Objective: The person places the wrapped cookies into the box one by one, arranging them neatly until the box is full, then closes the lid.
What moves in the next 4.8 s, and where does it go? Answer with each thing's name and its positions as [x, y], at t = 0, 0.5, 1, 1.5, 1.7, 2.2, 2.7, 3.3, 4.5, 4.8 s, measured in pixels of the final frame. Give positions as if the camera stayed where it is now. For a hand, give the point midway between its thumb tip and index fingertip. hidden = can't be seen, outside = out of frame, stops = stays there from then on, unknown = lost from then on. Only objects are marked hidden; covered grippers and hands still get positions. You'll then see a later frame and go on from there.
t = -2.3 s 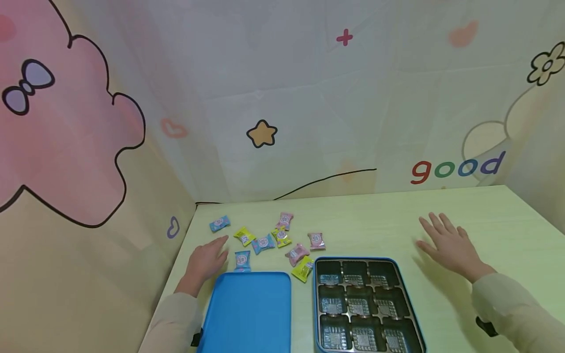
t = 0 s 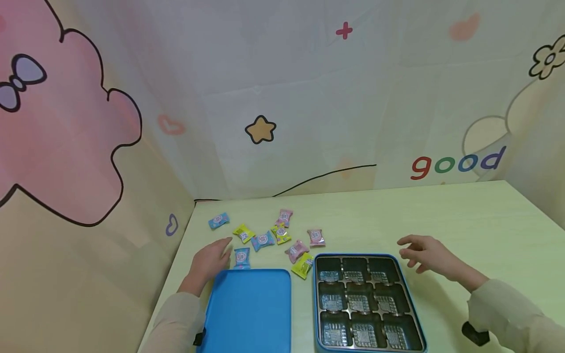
left hand: [238, 240] [238, 241] [243, 243] [248, 246] [249, 247] [252, 250] [250, 249] [252, 252] [251, 248] [253, 247]
right hand: [392, 242] [389, 249] [388, 255] [388, 257] stops

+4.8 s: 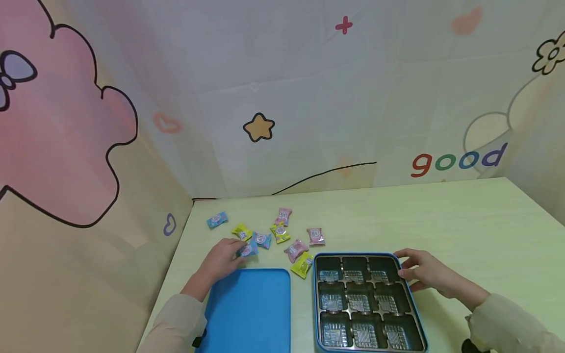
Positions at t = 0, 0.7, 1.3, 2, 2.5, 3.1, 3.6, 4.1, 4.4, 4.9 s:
blue wrapped cookie: [248, 250] [261, 249] [277, 252] [294, 256] [307, 260] [318, 265] [325, 267] [327, 268] [328, 268] [329, 274]
left hand: [252, 247] [264, 245] [278, 248] [295, 251] [307, 253] [317, 259] [323, 260] [326, 261] stops

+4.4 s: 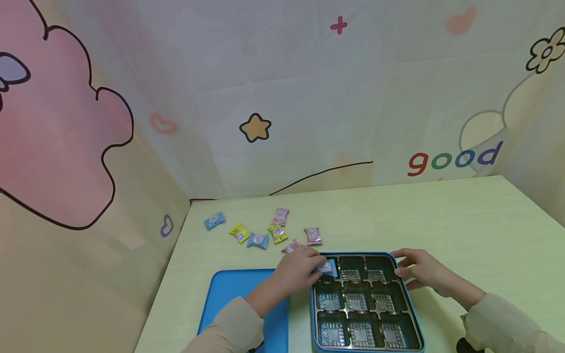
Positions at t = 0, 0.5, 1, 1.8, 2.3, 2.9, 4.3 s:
left hand: [325, 260] [327, 261] [327, 261] [318, 255] [302, 247] [288, 244] [271, 239]

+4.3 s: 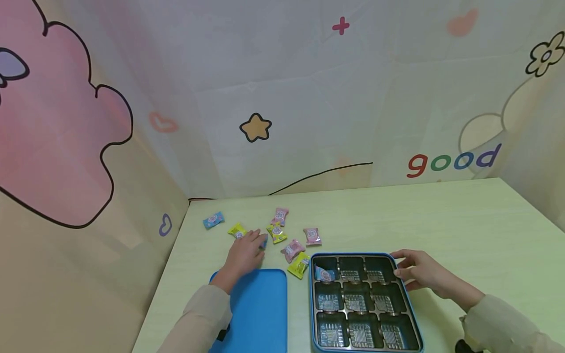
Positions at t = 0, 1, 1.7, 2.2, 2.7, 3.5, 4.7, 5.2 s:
blue wrapped cookie: [262, 241] [261, 239] [261, 241] [262, 243] [267, 242] [283, 244] [313, 251] [324, 256]
left hand: [270, 239] [263, 237] [263, 239] [264, 240] [268, 240] [283, 241] [311, 246] [322, 252]

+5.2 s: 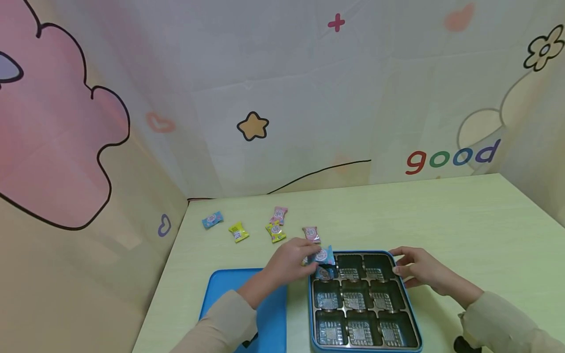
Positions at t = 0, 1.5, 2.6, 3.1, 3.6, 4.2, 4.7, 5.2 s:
blue wrapped cookie: [322, 255] [347, 265] [349, 271] stops
left hand: [320, 250] [343, 258] [349, 262] [349, 262] [342, 257] [316, 243] [299, 239] [282, 237]

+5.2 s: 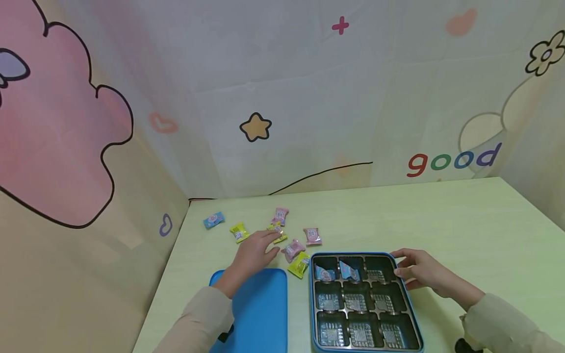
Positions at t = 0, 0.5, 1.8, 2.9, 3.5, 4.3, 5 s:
left hand: [284, 237] [266, 233] [236, 225] [227, 224] stops

